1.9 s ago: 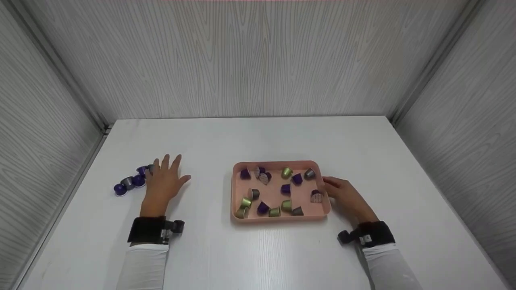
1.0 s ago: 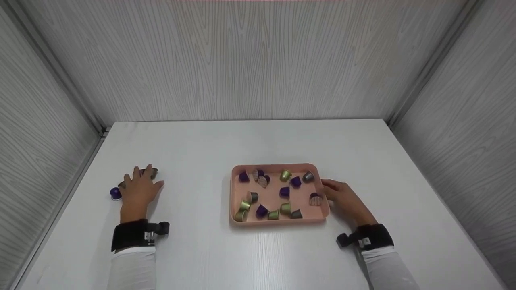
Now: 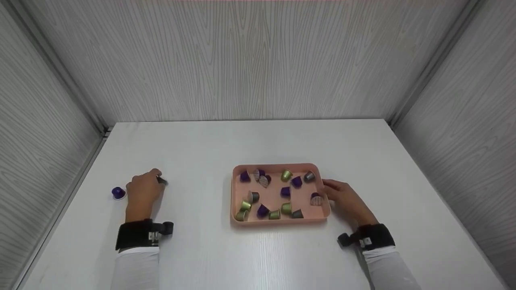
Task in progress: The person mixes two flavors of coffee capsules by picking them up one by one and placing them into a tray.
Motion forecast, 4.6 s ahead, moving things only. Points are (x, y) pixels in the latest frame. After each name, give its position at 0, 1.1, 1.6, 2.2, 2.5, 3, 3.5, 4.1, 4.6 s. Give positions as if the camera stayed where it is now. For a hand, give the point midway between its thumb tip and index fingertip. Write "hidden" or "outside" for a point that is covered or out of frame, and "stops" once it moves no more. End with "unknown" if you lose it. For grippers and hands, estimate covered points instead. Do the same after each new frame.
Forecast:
gray coffee capsule: (162, 180) (201, 171) (226, 175) (239, 183) (241, 184) (244, 187) stops
left hand: (159, 175) (199, 167) (224, 172) (237, 176) (240, 179) (244, 182) (241, 181) (221, 180) (209, 176)

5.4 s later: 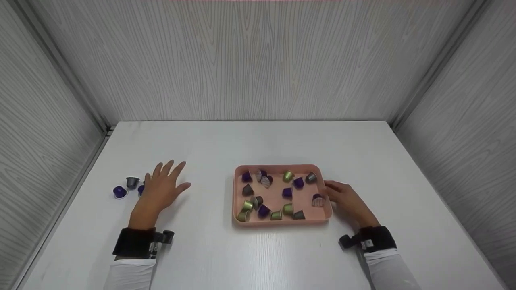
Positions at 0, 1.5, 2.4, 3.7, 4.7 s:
purple coffee capsule: hidden (151, 184) (164, 185) (200, 174) (240, 173)
left hand: (183, 170) (152, 179) (161, 177) (199, 170) (239, 170)

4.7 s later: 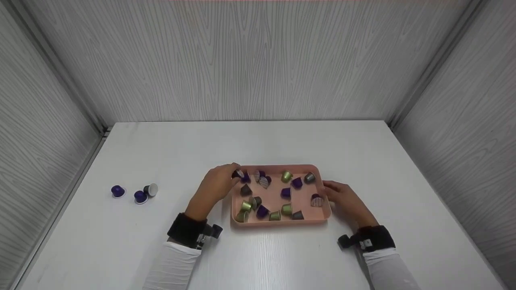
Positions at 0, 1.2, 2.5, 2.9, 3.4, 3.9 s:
purple coffee capsule: (238, 174) (262, 189) stops
left hand: (237, 171) (262, 186) (187, 167) (179, 169) (169, 175) (164, 181)

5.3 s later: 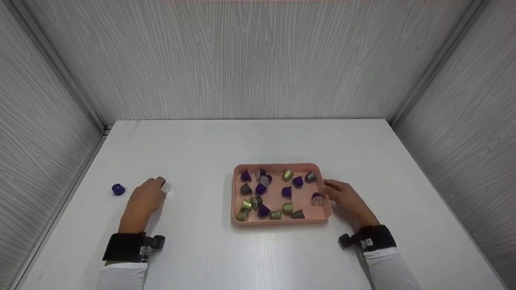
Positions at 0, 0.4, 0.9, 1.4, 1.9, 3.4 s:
gray coffee capsule: (165, 187) (172, 185) (184, 183) (190, 185) (207, 177) hidden
left hand: (162, 183) (169, 180) (180, 180) (187, 181) (205, 175) unknown

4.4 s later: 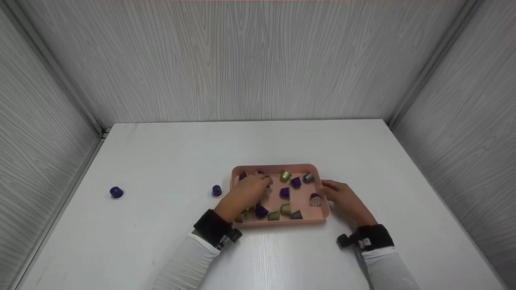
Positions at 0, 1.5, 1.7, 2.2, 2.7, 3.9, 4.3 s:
purple coffee capsule: (217, 191) hidden hidden (217, 190) (217, 191) (247, 176) (263, 181)
left hand: (267, 182) (235, 175) (229, 176) (217, 181) (216, 186) (247, 173) (261, 178)

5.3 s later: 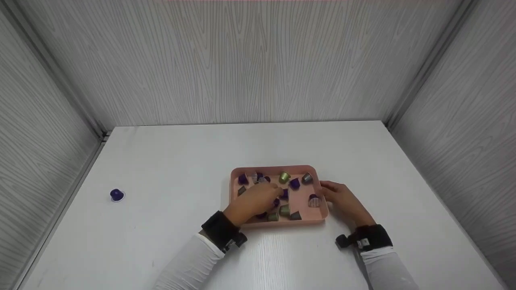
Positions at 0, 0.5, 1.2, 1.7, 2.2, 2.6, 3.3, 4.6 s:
purple coffee capsule: (117, 195) (117, 195) (117, 195) (117, 195) (117, 195) (117, 195) (117, 195) (135, 188)
left hand: (272, 196) (270, 191) (239, 177) (207, 168) (179, 164) (148, 166) (127, 174) (134, 184)

